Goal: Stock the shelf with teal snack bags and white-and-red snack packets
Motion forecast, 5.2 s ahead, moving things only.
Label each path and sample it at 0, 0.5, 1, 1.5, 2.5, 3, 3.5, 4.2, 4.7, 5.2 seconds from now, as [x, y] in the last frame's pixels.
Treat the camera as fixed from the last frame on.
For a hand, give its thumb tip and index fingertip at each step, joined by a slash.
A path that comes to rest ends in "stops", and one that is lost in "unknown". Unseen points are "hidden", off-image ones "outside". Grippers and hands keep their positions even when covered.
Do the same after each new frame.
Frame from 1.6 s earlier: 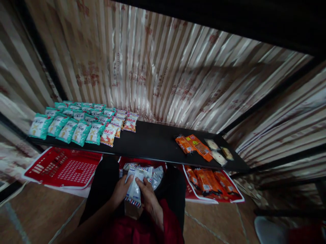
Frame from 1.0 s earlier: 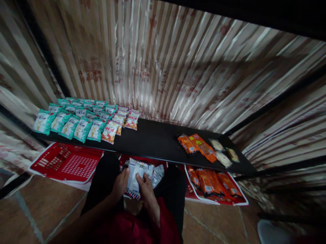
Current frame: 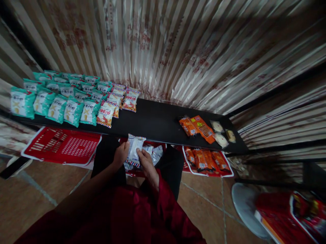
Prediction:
white-and-red snack packet: [134, 150] [134, 149] [138, 146] [137, 144] [130, 151] [127, 160] [126, 154] [130, 150] [129, 149] [129, 145]
left hand: [128, 143]/[130, 149] [127, 142]/[129, 143] [131, 144]/[134, 140] [137, 153]/[135, 140] [125, 161]/[132, 144] [125, 166]/[133, 156] [128, 145]/[127, 148] [127, 136]/[128, 137] [126, 134]/[127, 140] [127, 131]/[127, 136]
right hand: [138, 149]/[135, 149] [136, 148]/[135, 149] [138, 146]/[137, 147] [140, 146]/[137, 145] [138, 152]/[139, 139] [131, 165]/[129, 150] [128, 156]/[128, 149] [133, 149]/[131, 146] [132, 147]/[131, 146] [130, 147]/[131, 145]

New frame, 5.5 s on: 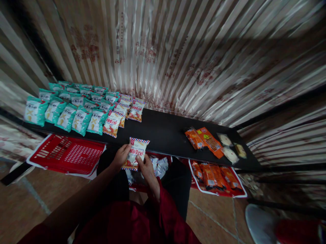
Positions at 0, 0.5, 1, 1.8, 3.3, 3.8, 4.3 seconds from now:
white-and-red snack packet: [135, 154] [138, 148] [137, 143] [138, 135] [138, 120] [136, 117] [134, 115]
left hand: [132, 144]/[133, 147] [134, 147]/[134, 148] [132, 143]/[133, 143] [130, 141]/[131, 137] [135, 137]/[134, 128] [133, 133]/[134, 124] [134, 133]/[134, 123]
right hand: [138, 155]/[137, 155] [139, 150]/[138, 150] [138, 147]/[137, 147] [138, 138]/[138, 138] [138, 125]/[139, 125] [137, 122]/[137, 121] [136, 120]/[136, 119]

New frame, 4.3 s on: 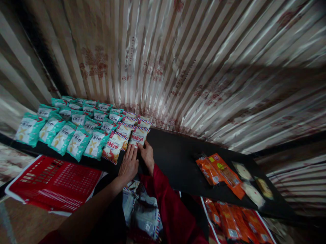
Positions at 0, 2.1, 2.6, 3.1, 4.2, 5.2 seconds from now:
left hand: [136, 160]/[137, 148] [139, 160]/[139, 148] [139, 160]/[139, 148] [139, 159]/[139, 148] [136, 177]/[140, 167] [136, 231]/[144, 213]

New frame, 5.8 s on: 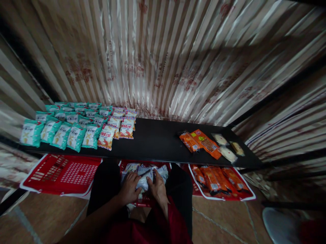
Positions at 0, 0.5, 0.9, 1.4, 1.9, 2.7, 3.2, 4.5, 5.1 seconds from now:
white-and-red snack packet: [145, 180] [144, 179] [142, 175] [141, 174] [135, 172] [130, 180] [131, 180] [138, 177] [133, 178]
left hand: [139, 190]/[142, 180] [138, 186]/[140, 174] [132, 173]/[128, 166] [135, 168]/[135, 170] [130, 164]/[129, 165] [131, 170]/[132, 170] [133, 167]/[132, 163] [142, 198]/[141, 170] [134, 188]/[136, 171]
right hand: [149, 179]/[153, 170] [148, 173]/[148, 174] [150, 171]/[150, 171] [149, 171]/[149, 170] [141, 174]/[142, 173] [135, 174]/[131, 180] [134, 173]/[130, 178] [140, 168]/[135, 170] [138, 173]/[135, 181]

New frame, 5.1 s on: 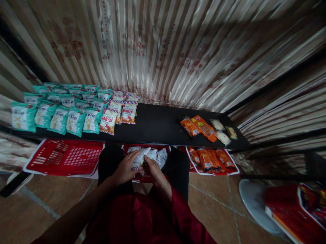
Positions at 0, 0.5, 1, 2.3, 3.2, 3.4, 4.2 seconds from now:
white-and-red snack packet: [139, 159] [141, 157] [133, 166] [139, 152] [138, 147] [136, 147] [135, 142]
left hand: [141, 168]/[141, 153] [137, 163]/[138, 155] [137, 168]/[139, 165] [136, 147]/[138, 146] [136, 153]/[134, 147] [134, 152]/[133, 147] [132, 148]/[131, 143]
right hand: [144, 155]/[140, 162] [140, 161]/[143, 165] [138, 168]/[135, 157] [144, 153]/[141, 151] [143, 147]/[140, 146] [142, 147]/[139, 145] [136, 147]/[137, 145]

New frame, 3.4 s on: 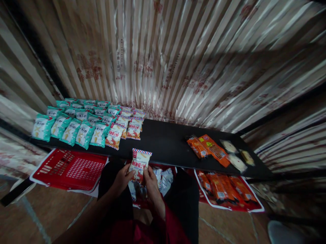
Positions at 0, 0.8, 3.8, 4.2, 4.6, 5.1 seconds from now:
white-and-red snack packet: [139, 166] [139, 160] [132, 133] stops
left hand: [137, 171]/[136, 165] [135, 167]/[134, 160] [126, 152]/[130, 145] stops
right hand: [145, 167]/[142, 163] [139, 165]/[140, 163] [133, 140]/[136, 133] [133, 140]/[136, 134] [134, 140]/[138, 135] [139, 137]/[140, 134]

